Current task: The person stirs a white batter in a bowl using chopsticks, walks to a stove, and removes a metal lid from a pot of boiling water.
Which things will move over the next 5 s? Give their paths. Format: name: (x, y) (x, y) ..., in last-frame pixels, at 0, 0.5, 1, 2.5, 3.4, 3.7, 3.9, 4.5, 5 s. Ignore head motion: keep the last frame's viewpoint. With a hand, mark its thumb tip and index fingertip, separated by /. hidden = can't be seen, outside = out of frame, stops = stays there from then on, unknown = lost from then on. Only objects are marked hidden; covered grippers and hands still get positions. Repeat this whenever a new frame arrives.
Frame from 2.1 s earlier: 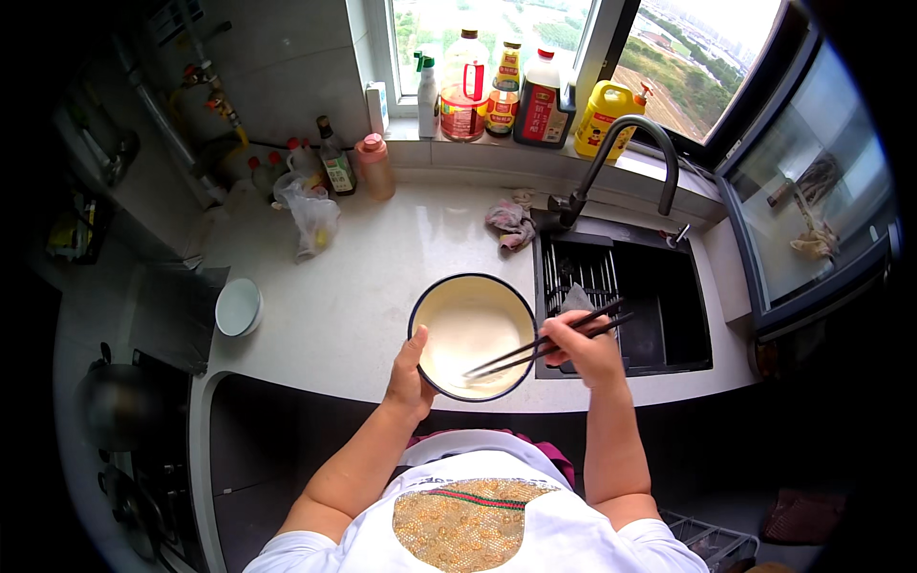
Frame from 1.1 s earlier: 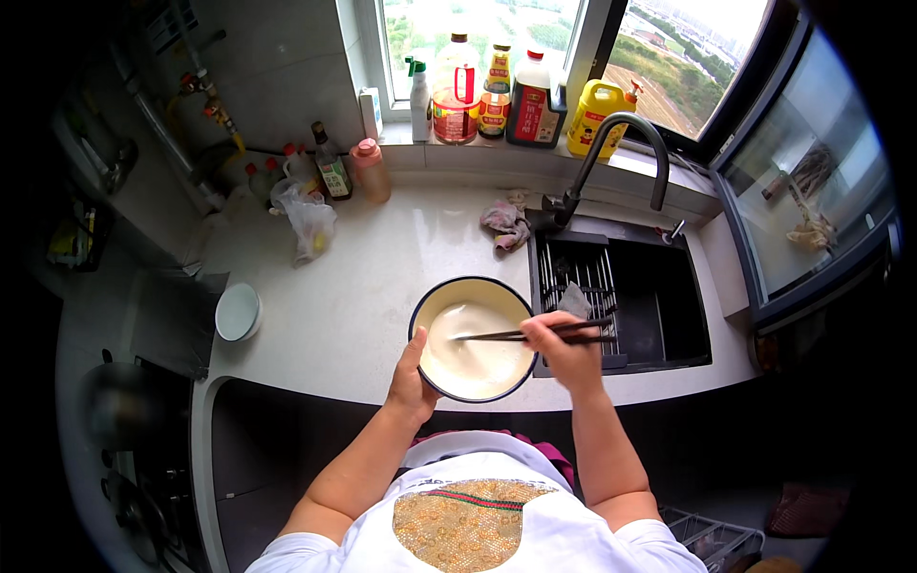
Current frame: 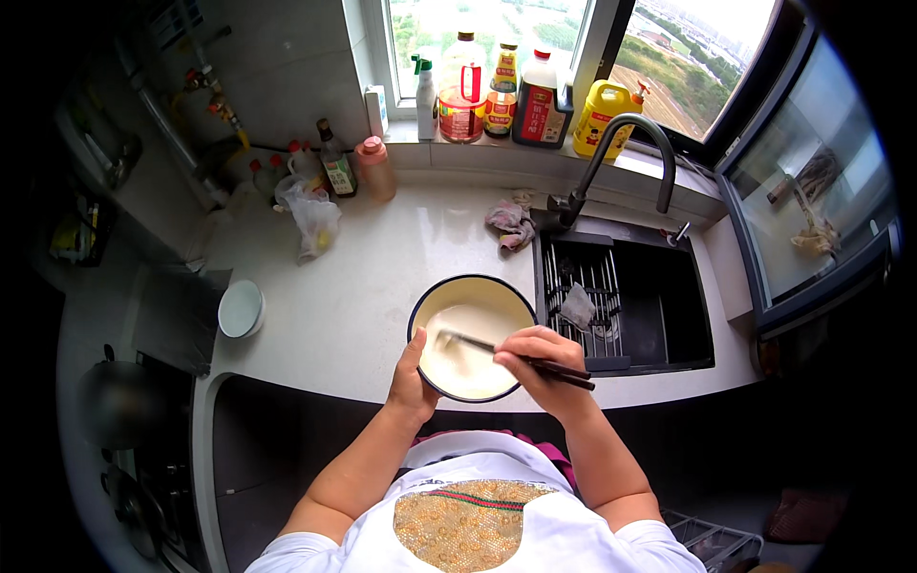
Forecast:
pair of dark chopsticks: (517, 358) (533, 361) (545, 377) (558, 335) (574, 316) (561, 333) (547, 326) (569, 331) (559, 323)
right hand: (502, 360)/(507, 353) (515, 356)/(520, 346) (519, 368)/(524, 362) (566, 309)/(567, 322) (576, 296)/(573, 304) (563, 310)/(563, 321) (541, 311)/(539, 316) (569, 308)/(569, 320) (567, 305)/(566, 311)

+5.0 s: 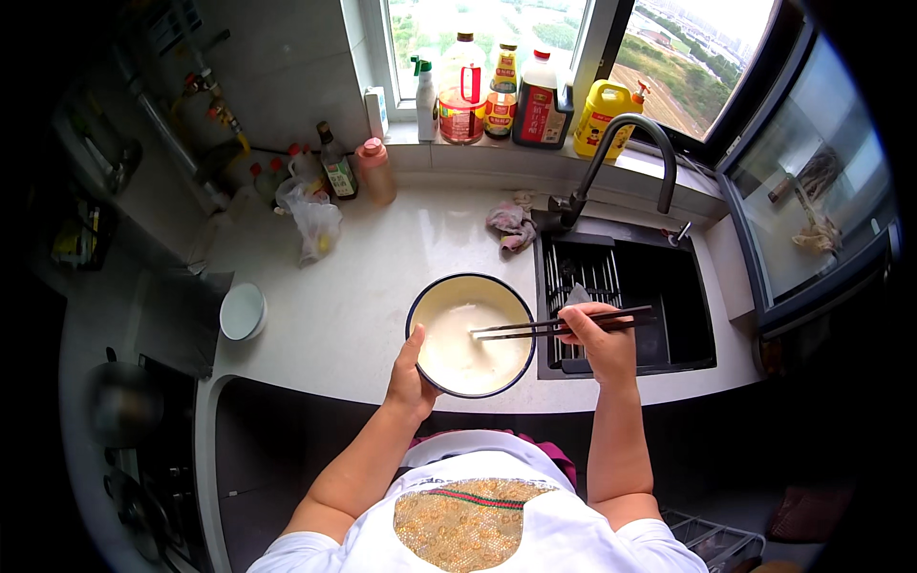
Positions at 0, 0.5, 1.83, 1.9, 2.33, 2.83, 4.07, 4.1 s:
pair of dark chopsticks: (560, 325) (556, 346) (554, 347) (550, 349) (553, 348) (556, 347) (570, 337) (568, 337)
right hand: (568, 307)/(567, 312) (563, 320)/(558, 331) (567, 318)/(563, 332) (559, 320)/(555, 333) (566, 318)/(561, 333) (570, 317)/(566, 332) (585, 312)/(580, 325) (582, 313)/(577, 325)

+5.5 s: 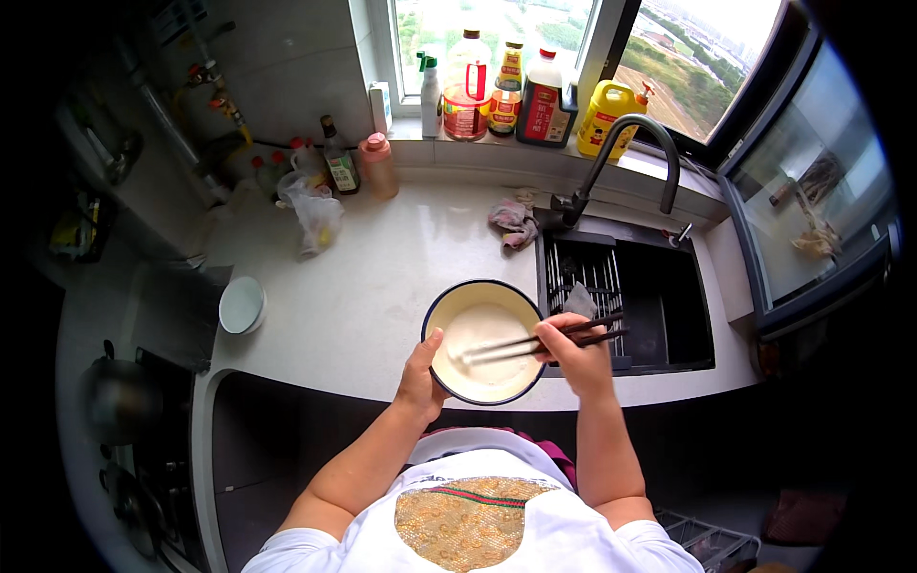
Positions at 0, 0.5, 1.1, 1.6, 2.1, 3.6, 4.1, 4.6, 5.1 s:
cream enamel bowl with dark blue rim: (483, 342) (473, 339) (486, 346) (483, 343) (476, 341) (469, 331) (471, 333) (469, 329) (459, 320)
pair of dark chopsticks: (545, 341) (565, 342) (569, 324) (533, 344) (556, 348) (514, 334) (520, 341) (532, 333) (530, 333)
left hand: (436, 329)/(460, 330) (427, 327)/(451, 327) (439, 332)/(462, 331) (434, 330)/(459, 328) (429, 330)/(453, 327) (421, 325)/(445, 321) (421, 325)/(445, 321) (425, 326)/(442, 316) (407, 324)/(434, 312)
right hand: (542, 324)/(542, 329) (569, 315)/(568, 322) (563, 311)/(564, 311) (535, 330)/(534, 328) (558, 324)/(555, 325) (523, 327)/(522, 327) (525, 328)/(524, 333) (533, 324)/(533, 323) (521, 331)/(528, 325)

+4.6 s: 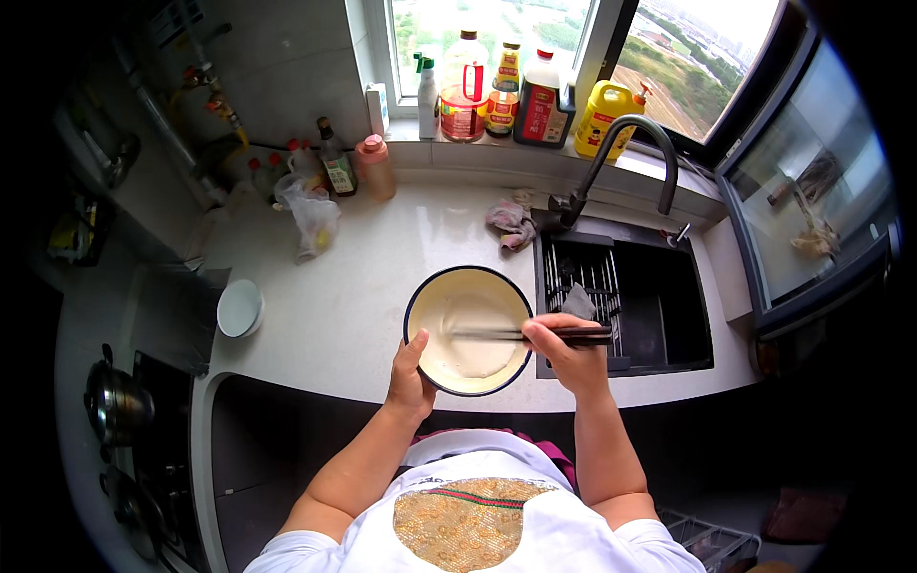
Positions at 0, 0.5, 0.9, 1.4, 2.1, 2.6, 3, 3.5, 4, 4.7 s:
cream enamel bowl with dark blue rim: (467, 331) (457, 322) (461, 322) (448, 312) (459, 327) (465, 341) stops
pair of dark chopsticks: (530, 335) (528, 335) (510, 355) (539, 349) (534, 324) (527, 347) (508, 363) (508, 365) (515, 356) (512, 359)
left hand: (423, 329)/(440, 318) (405, 326)/(432, 314) (402, 321)/(433, 309) (403, 320)/(428, 309) (409, 330)/(435, 322) (407, 328)/(441, 322) (405, 315)/(447, 316) (413, 314)/(458, 320) (405, 308)/(449, 313) (402, 304)/(448, 311)
right hand: (531, 326)/(531, 325) (519, 334)/(526, 328) (507, 347)/(511, 345) (534, 335)/(535, 321) (526, 322)/(527, 313) (518, 348)/(516, 338) (501, 373)/(493, 361) (501, 374)/(494, 366) (504, 358)/(499, 350) (508, 359)/(512, 351)

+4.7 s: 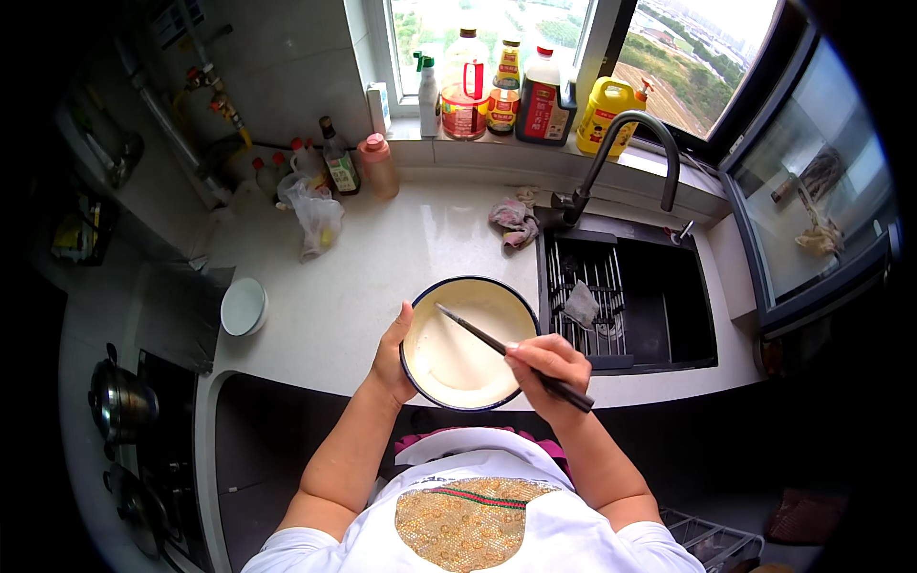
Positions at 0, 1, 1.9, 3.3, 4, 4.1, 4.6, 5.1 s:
cream enamel bowl with dark blue rim: (470, 342) (470, 337) (453, 317) (454, 311) (451, 309) (454, 310) (461, 315) (462, 318)
pair of dark chopsticks: (513, 357) (508, 356) (527, 344) (531, 346) (528, 346) (529, 345) (508, 340) (505, 356)
left hand: (404, 301)/(450, 309) (402, 303)/(445, 305) (392, 307)/(430, 299) stops
right hand: (508, 357)/(513, 348) (505, 356)/(506, 348) (523, 338)/(525, 332) (528, 335)/(530, 331) (524, 339)/(525, 333) (525, 336)/(527, 329) (505, 335)/(505, 328) (503, 356)/(502, 346)

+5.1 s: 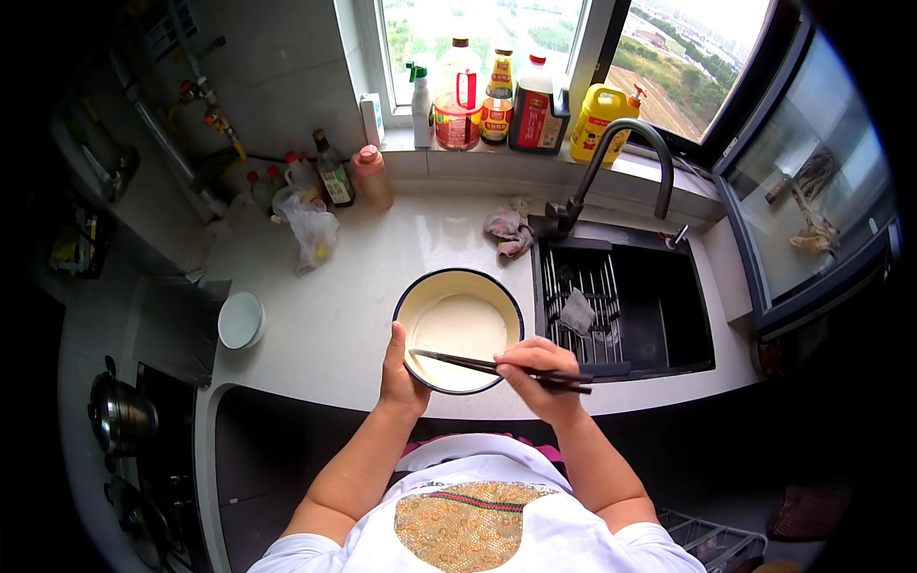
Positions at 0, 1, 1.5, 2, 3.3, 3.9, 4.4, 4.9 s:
cream enamel bowl with dark blue rim: (458, 331) (459, 360) (461, 361) (460, 344) (453, 339) (466, 349) (473, 353) (458, 336)
pair of dark chopsticks: (502, 370) (510, 370) (500, 396) (521, 365) (556, 341) (556, 329) (543, 333) (519, 351)
left hand: (393, 321)/(429, 311) (398, 314)/(444, 325) (399, 312)/(449, 324) (396, 311)/(442, 312) (394, 327)/(429, 320) (405, 334)/(440, 328) (413, 337)/(446, 332) (403, 339)/(430, 328)
right hand: (499, 369)/(499, 360) (502, 371)/(505, 361) (494, 396)/(493, 389) (516, 356)/(516, 350) (561, 316)/(558, 316) (544, 317)/(544, 315) (535, 325)/(534, 322) (518, 342)/(518, 336)

